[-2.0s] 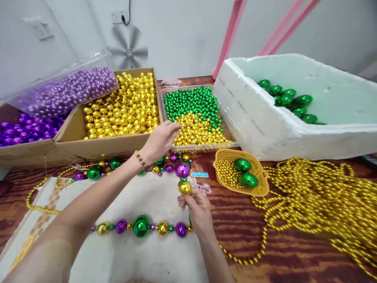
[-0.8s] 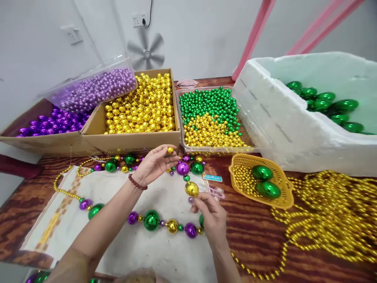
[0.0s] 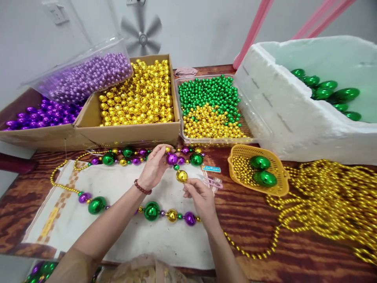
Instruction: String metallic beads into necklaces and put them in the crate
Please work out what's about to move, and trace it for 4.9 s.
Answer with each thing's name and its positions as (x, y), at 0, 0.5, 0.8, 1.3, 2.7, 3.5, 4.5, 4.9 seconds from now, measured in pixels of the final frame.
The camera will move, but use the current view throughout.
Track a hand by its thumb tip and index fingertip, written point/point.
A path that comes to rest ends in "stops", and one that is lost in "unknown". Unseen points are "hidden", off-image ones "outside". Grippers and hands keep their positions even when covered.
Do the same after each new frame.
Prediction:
long beading needle: (176, 165) (183, 162) (188, 160) (196, 157) hidden hidden (274, 200) (265, 210)
small gold bead: (168, 150) (181, 154) hidden hidden hidden hidden hidden hidden
medium purple bead: (172, 159) (181, 165) (185, 171) (183, 176) (196, 188) (175, 186) hidden hidden
small green bead: (177, 167) (180, 174) hidden hidden hidden (183, 186) hidden hidden
medium gold bead: (182, 176) (178, 180) (180, 183) hidden hidden (191, 190) hidden hidden
left hand: (169, 146)/(172, 147) (181, 152)/(185, 154) (188, 160)/(190, 163) (192, 166)/(192, 169) (198, 179)/(202, 175) (170, 181)/(172, 182) (269, 176)/(275, 178) (266, 187)/(277, 185)
right hand: (185, 183)/(184, 186) (193, 164)/(191, 163) (188, 155)/(188, 158) (199, 152)/(197, 157) unknown

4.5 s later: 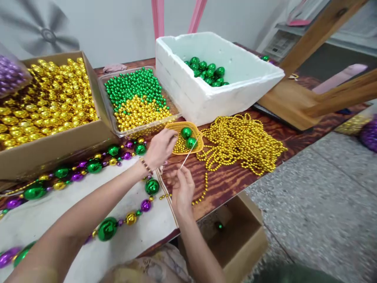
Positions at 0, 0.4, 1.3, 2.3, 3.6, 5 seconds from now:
long beading needle: (188, 156) (188, 165) (111, 159) (110, 175) (103, 175) (137, 145)
large green bead: (191, 143) (192, 144) (93, 164) (83, 158) (71, 165) (144, 151)
left hand: (178, 140)/(183, 140) (192, 149)/(198, 144) (82, 161)/(91, 155) (63, 149)/(84, 149) (46, 162)/(71, 153) (113, 134)/(120, 128)
right hand: (176, 170)/(176, 166) (178, 180)/(176, 177) (123, 175)/(119, 175) (123, 191)/(118, 192) (112, 184)/(109, 187) (143, 159)/(145, 162)

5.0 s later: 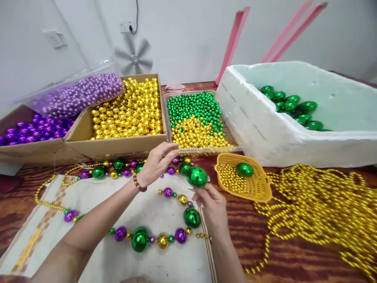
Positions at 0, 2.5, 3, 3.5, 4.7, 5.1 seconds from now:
long beading needle: (192, 168) hidden hidden (199, 163) (180, 171) (160, 182)
large green bead: (197, 177) hidden (201, 169) (199, 177) (184, 185) (167, 189)
handful of small lilac beads: hidden hidden hidden (129, 117) (144, 184) (144, 184)

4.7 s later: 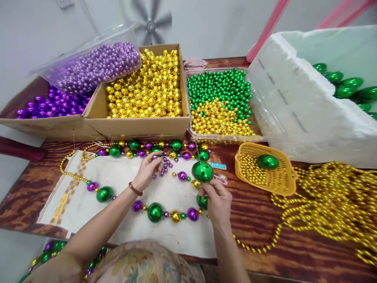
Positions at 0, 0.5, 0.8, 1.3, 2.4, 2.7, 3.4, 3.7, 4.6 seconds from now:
long beading needle: (199, 157) (176, 166) (172, 166) (169, 165) (205, 143) (261, 115) hidden hidden hidden
large green bead: (203, 171) (183, 173) (179, 176) (176, 173) (186, 166) (181, 174) (167, 185) (175, 183) (164, 186)
left hand: (163, 157)/(163, 152) (156, 150)/(158, 151) (153, 149)/(157, 148) (158, 151)/(161, 150) (204, 152)/(200, 164) (197, 160)/(198, 166) (171, 177)/(175, 177) (171, 177)/(173, 175) (167, 174)/(171, 174)
right hand: (203, 182)/(201, 187) (190, 183)/(189, 188) (188, 186)/(186, 190) (185, 183)/(183, 187) (209, 140)/(209, 142) (229, 139)/(223, 138) (287, 145)/(280, 163) (271, 105)/(262, 137) unknown

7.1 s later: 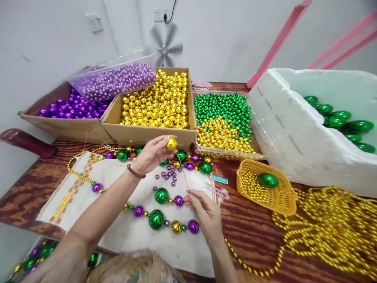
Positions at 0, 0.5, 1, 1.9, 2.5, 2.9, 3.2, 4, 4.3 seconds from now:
long beading needle: (183, 171) (173, 179) (172, 179) (196, 166) (213, 183) (214, 182) (213, 179) (178, 170) (181, 173)
medium gold bead: (171, 144) (159, 152) (161, 154) (196, 178) (210, 193) (211, 194) (211, 192) (184, 183) (186, 185)
left hand: (170, 138)/(176, 137) (153, 145)/(160, 148) (157, 149)/(163, 148) (153, 169)/(155, 171) (216, 132)/(218, 137) (210, 127)/(212, 127) (216, 124)/(220, 123) (169, 150)/(172, 147) (172, 153)/(173, 147)
right hand: (190, 195)/(186, 192) (181, 198)/(176, 197) (180, 199)/(175, 196) (196, 191)/(193, 189) (207, 203)/(202, 207) (210, 203)/(204, 208) (210, 202)/(203, 204) (190, 196)/(184, 193) (191, 198)/(186, 196)

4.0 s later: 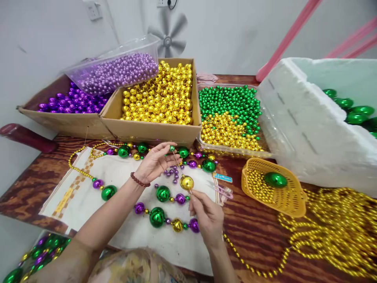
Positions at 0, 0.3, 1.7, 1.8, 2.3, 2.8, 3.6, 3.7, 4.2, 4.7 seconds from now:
long beading needle: (180, 168) (183, 171) hidden (194, 155) (195, 158) (173, 166) (171, 169) (170, 169) (171, 170) (177, 178)
medium gold bead: (187, 182) (188, 184) hidden (193, 174) (194, 175) (180, 181) (178, 185) (178, 185) (176, 181) (182, 187)
small green bead: (172, 149) (173, 151) hidden (194, 165) (195, 166) (176, 171) (173, 174) (173, 174) (171, 170) (177, 178)
medium purple bead: hidden hidden hidden hidden hidden (150, 139) (160, 145) (159, 146) (163, 154) (170, 168)
left hand: (171, 147)/(174, 145) (174, 151)/(175, 145) (107, 102)/(105, 105) unknown

